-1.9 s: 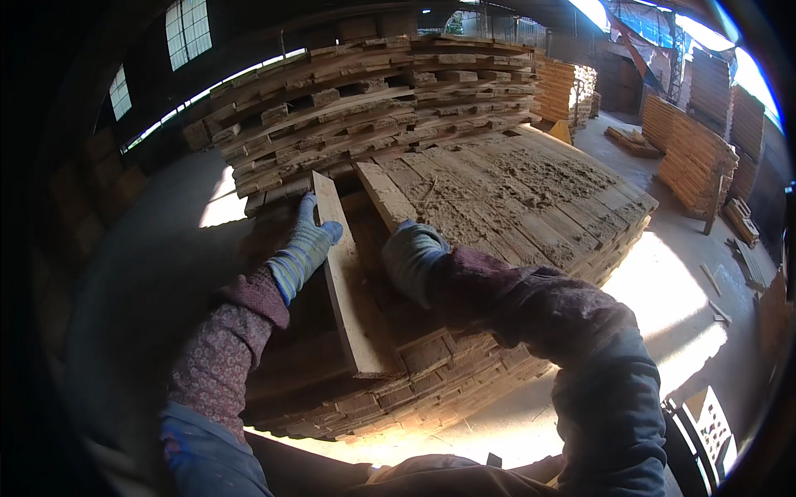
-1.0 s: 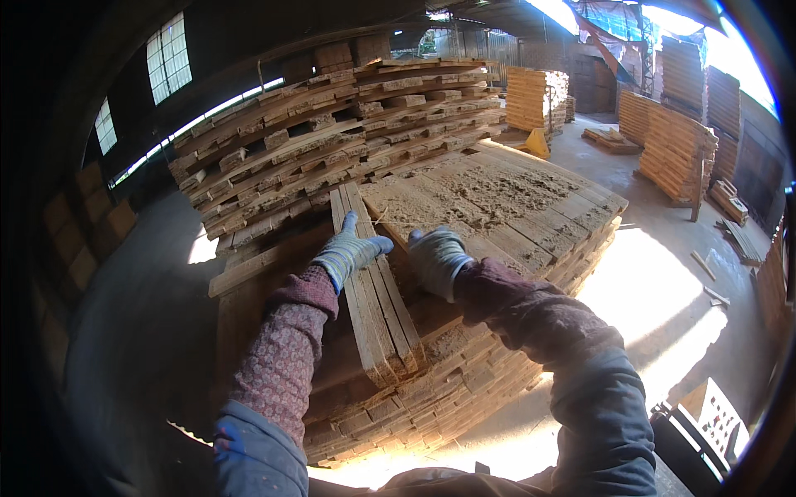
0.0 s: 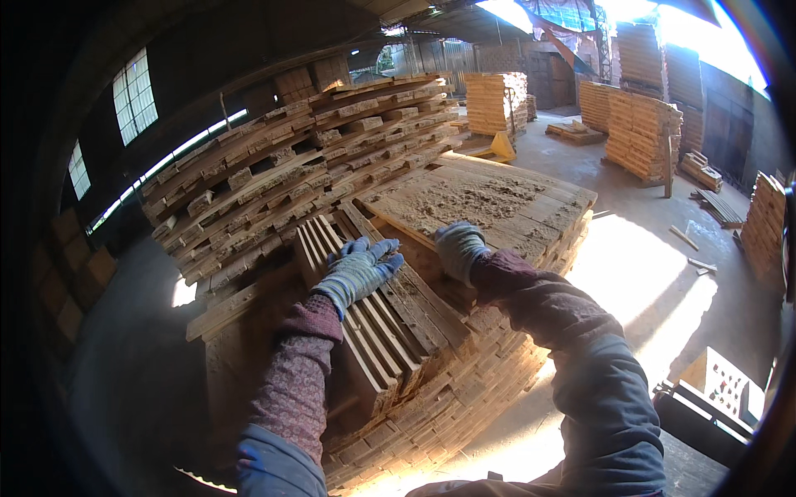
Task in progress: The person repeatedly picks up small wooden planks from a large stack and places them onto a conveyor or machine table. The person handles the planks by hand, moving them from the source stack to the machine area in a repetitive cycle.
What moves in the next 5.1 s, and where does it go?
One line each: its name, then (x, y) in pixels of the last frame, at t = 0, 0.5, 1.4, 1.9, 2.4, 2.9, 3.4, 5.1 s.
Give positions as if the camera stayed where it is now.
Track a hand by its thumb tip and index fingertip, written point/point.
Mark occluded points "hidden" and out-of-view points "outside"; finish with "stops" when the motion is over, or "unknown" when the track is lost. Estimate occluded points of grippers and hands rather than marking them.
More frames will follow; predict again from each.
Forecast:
bundle of wooden planks: (371, 298) (354, 303) (467, 273) outside (700, 475) (715, 423) hidden hidden
bundle of sawdust-covered wooden planks: (504, 205) (504, 205) (504, 205) (504, 205) (504, 205) (504, 205) (498, 204) (548, 176)
left hand: (402, 258)/(395, 242) (313, 258)/(290, 255) (430, 258)/(431, 226) outside/(671, 481) (683, 478)/(701, 443) (569, 176)/(541, 156) (432, 214)/(405, 226) (456, 183)/(449, 182)
right hand: (436, 253)/(445, 241) (388, 251)/(390, 257) (508, 277)/(503, 238) outside (661, 488)/outside (712, 428)/(708, 436) (611, 207)/(605, 196) (537, 159)/(521, 154)

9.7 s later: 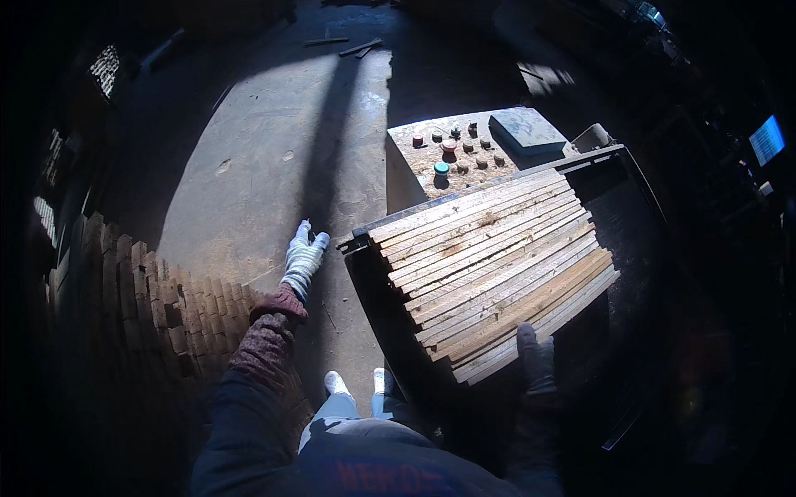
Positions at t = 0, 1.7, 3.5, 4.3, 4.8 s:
small bunch of wooden planks: hidden hidden hidden (568, 437) (534, 353)
small bunch of wooden planks: hidden (59, 349) outside (587, 407) (575, 423)

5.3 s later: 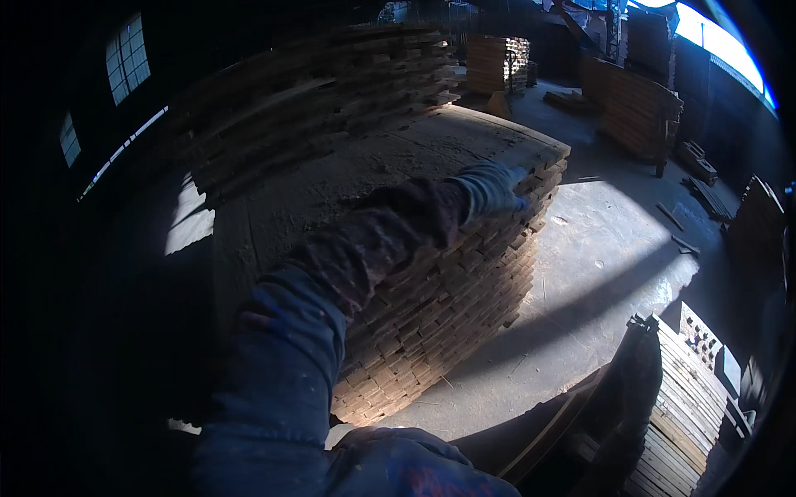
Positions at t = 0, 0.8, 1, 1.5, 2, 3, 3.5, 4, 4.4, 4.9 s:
large bundle of wooden planks: (348, 186) (325, 220) (330, 220) (313, 228) (316, 219) (270, 259) (256, 274) (263, 263) (294, 253) (309, 241)
left hand: (524, 214)/(511, 180) (203, 275)/(211, 278) (209, 264)/(214, 264) (218, 241)/(226, 249) (228, 251)/(235, 247) (259, 263)/(222, 251) (261, 261)/(227, 243) (274, 258)/(233, 236) (291, 230)/(265, 215) (375, 218)/(363, 202)
right hand: (622, 367)/(641, 339) (493, 166)/(490, 155) (460, 185)/(456, 164) (392, 169)/(387, 177) (366, 169)/(356, 179) (322, 188)/(327, 203) (303, 204)/(301, 211) (301, 194)/(299, 198) (293, 221)/(307, 193) (391, 199)/(403, 162)

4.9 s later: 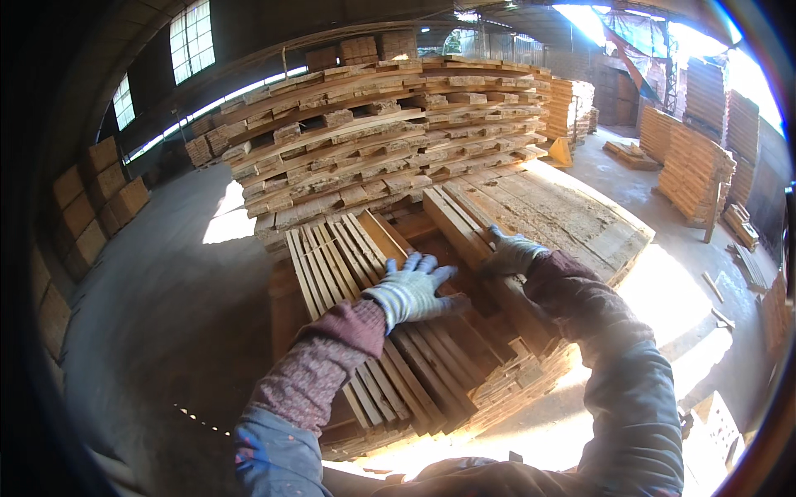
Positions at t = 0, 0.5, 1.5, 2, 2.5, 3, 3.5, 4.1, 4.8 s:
large bundle of wooden planks: (379, 317) (363, 317) (366, 323) (381, 324) (401, 306) (395, 304) (405, 318) (402, 303) (436, 307)
left hand: (463, 306)/(446, 277) (454, 241)/(435, 243) (443, 289)/(423, 285) (446, 242)/(427, 247) (481, 275)/(464, 265) (476, 279)/(457, 266) (421, 234)/(388, 207) (324, 304)/(325, 299) (295, 249)/(307, 244)
right hand: (476, 275)/(491, 231) (468, 275)/(484, 238) (516, 273)/(523, 243) (442, 293)/(459, 250) (528, 254)/(535, 226) (545, 239)/(547, 212) (488, 254)/(492, 253) (464, 248)/(450, 248) (503, 258)/(495, 238)

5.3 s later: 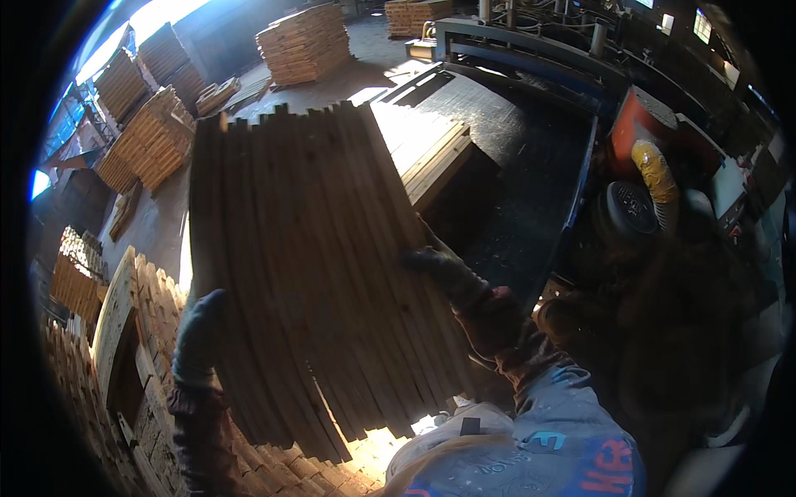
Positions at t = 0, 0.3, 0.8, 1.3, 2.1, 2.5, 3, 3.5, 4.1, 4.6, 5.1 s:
large bundle of wooden planks: (317, 273) (483, 250) (498, 225) (496, 229) (491, 221) (491, 221) (491, 221) (491, 221) (491, 221) hidden hidden
single wooden plank: hidden hidden hidden (166, 401) (122, 258) (531, 205) (549, 253) (528, 210) hidden hidden hidden
left hand: (215, 308)/(219, 287) (425, 214)/(420, 202) (457, 210)/(435, 184) (322, 313)/(290, 291) (148, 273)/(132, 258) (406, 218)/(401, 193) (333, 180)/(330, 172) (331, 154)/(327, 158) (254, 129)/(256, 134) (91, 203)/(93, 212) (108, 371)/(117, 388)
right hand: (402, 256)/(399, 216) (551, 277)/(543, 274) (523, 243)/(543, 252) (530, 239)/(533, 242) (298, 356)/(297, 287) (495, 270)/(510, 247) (530, 285)/(540, 295) (524, 254)/(543, 253) (444, 180)/(462, 178) (342, 176)/(344, 171) (183, 227)/(176, 224)

